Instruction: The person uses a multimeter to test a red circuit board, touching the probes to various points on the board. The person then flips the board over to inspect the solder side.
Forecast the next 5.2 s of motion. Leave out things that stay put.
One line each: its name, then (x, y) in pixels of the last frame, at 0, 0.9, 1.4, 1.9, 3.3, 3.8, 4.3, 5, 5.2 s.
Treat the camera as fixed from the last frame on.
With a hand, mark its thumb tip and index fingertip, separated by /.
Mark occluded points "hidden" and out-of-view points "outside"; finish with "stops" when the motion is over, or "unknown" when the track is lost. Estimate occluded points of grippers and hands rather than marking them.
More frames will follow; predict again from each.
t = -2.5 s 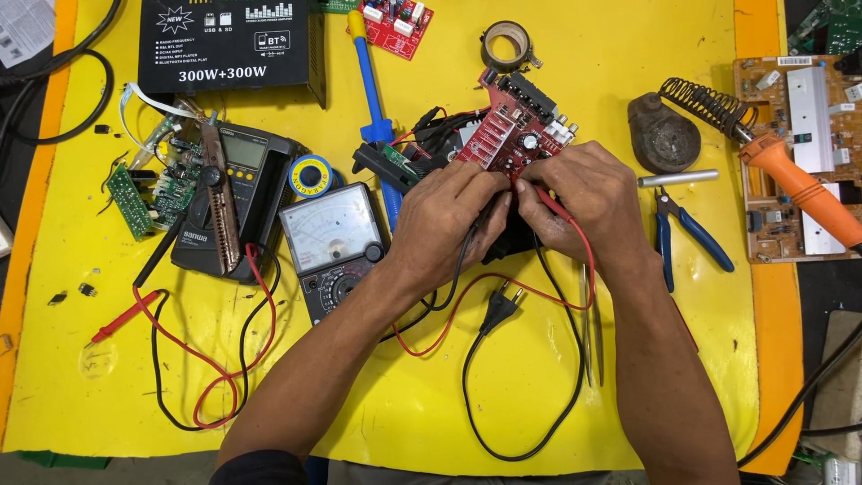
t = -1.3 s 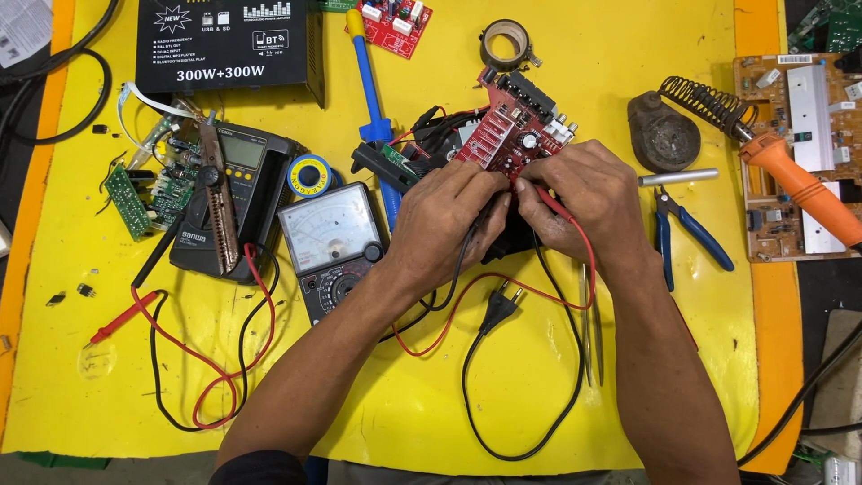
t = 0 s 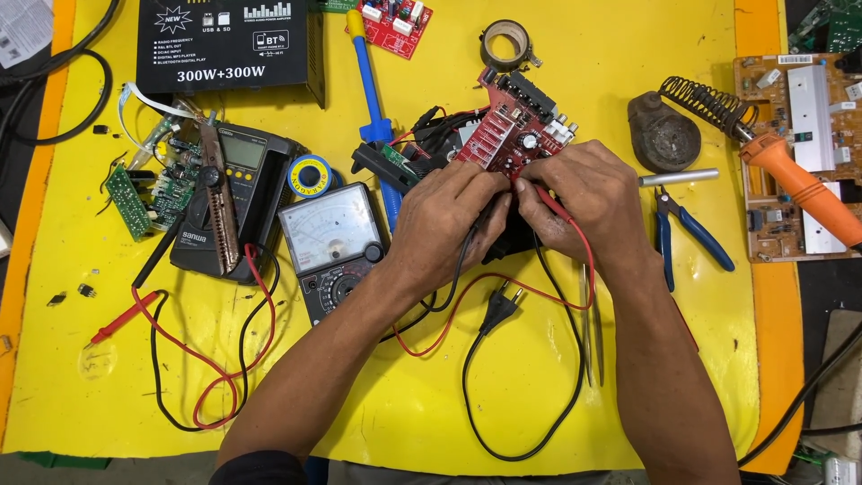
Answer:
red circuit board with black front panel: (501, 137) (503, 137) (502, 136) (502, 137) (501, 136) (501, 136) (499, 155) stops
red multimeter probe: (550, 202) (548, 201) (548, 201) (548, 201) (547, 201) (547, 200) (581, 139) stops
black multimeter probe: (482, 218) (483, 217) (483, 217) (483, 217) (482, 217) (482, 216) (421, 186) (425, 166) (427, 167)
left hand: (511, 196)/(508, 185) (513, 199)/(507, 187) (512, 199)/(509, 186) (513, 199)/(507, 187) (511, 198)/(508, 186) (512, 198)/(508, 185) (452, 153)/(459, 119) stops
right hand: (518, 179)/(524, 174) (515, 179)/(521, 174) (515, 180)/(522, 173) (516, 179)/(522, 174) (513, 180)/(522, 175) (515, 179)/(522, 173) (548, 137)/(565, 103) (555, 138)/(560, 112) (554, 140)/(560, 112)

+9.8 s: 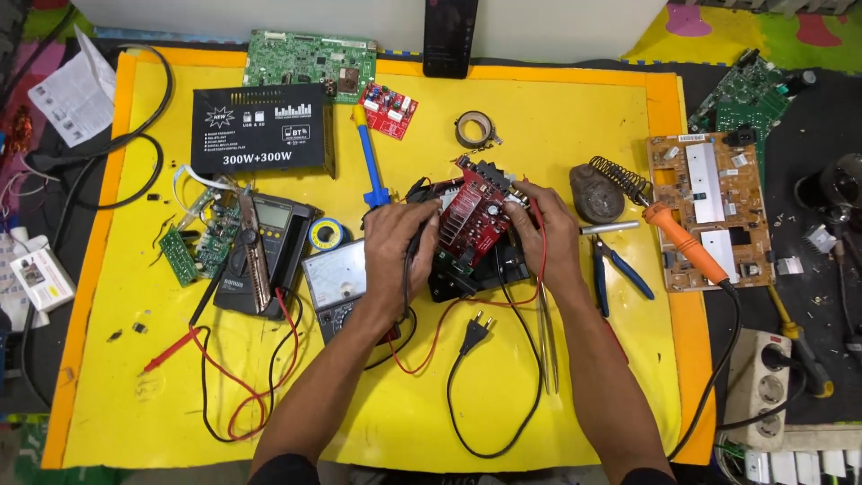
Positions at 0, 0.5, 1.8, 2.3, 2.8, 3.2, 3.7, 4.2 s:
red circuit board with black front panel: (473, 221) (468, 227) (500, 212) (477, 178) (460, 158) (408, 151) (392, 187) (402, 236)
red multimeter probe: (536, 212) (548, 214) (585, 209) (557, 217) (558, 219) (498, 247) (497, 243) (498, 221)
black multimeter probe: (416, 238) (375, 273) (417, 271) (388, 190) (375, 183) (359, 230) (376, 282) (389, 326)
left hand: (433, 221)/(439, 205) (392, 253)/(387, 229) (461, 249)/(437, 197) (438, 196)/(415, 147) (414, 175)/(390, 140) (395, 196)/(355, 179) (411, 241)/(356, 232) (421, 315)/(408, 291)
right hand: (509, 204)/(515, 182) (522, 205)/(524, 189) (579, 194)/(563, 187) (525, 203)/(531, 194) (533, 212)/(533, 194) (470, 243)/(473, 222) (473, 234)/(467, 219) (493, 222)/(475, 212)

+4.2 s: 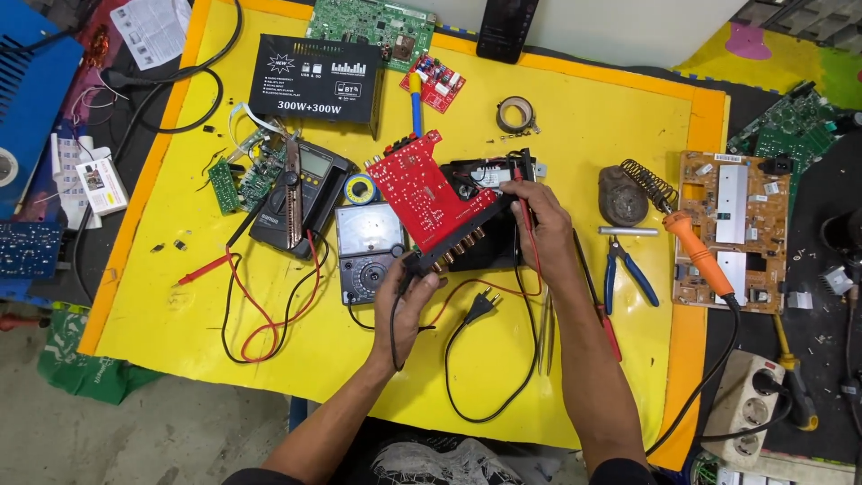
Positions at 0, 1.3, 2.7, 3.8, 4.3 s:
red circuit board with black front panel: (431, 199) (433, 225) (467, 235) (462, 233) (459, 234)
red multimeter probe: (523, 202) (555, 197) (554, 217) (533, 236) (526, 234)
black multimeter probe: (405, 279) (361, 243) (434, 259) (456, 281) (462, 284)
black amplifier chassis with power cord: (488, 216) (481, 205) (502, 190) (503, 183) (503, 183)
left hand: (436, 273)/(428, 252) (374, 245)/(377, 220) (446, 258)/(447, 237) (477, 268)/(479, 248) (478, 273)/(479, 251)
right hand: (517, 202)/(503, 190) (544, 193)/(539, 183) (533, 205)/(528, 186) (507, 231)/(505, 224) (504, 233)/(501, 223)

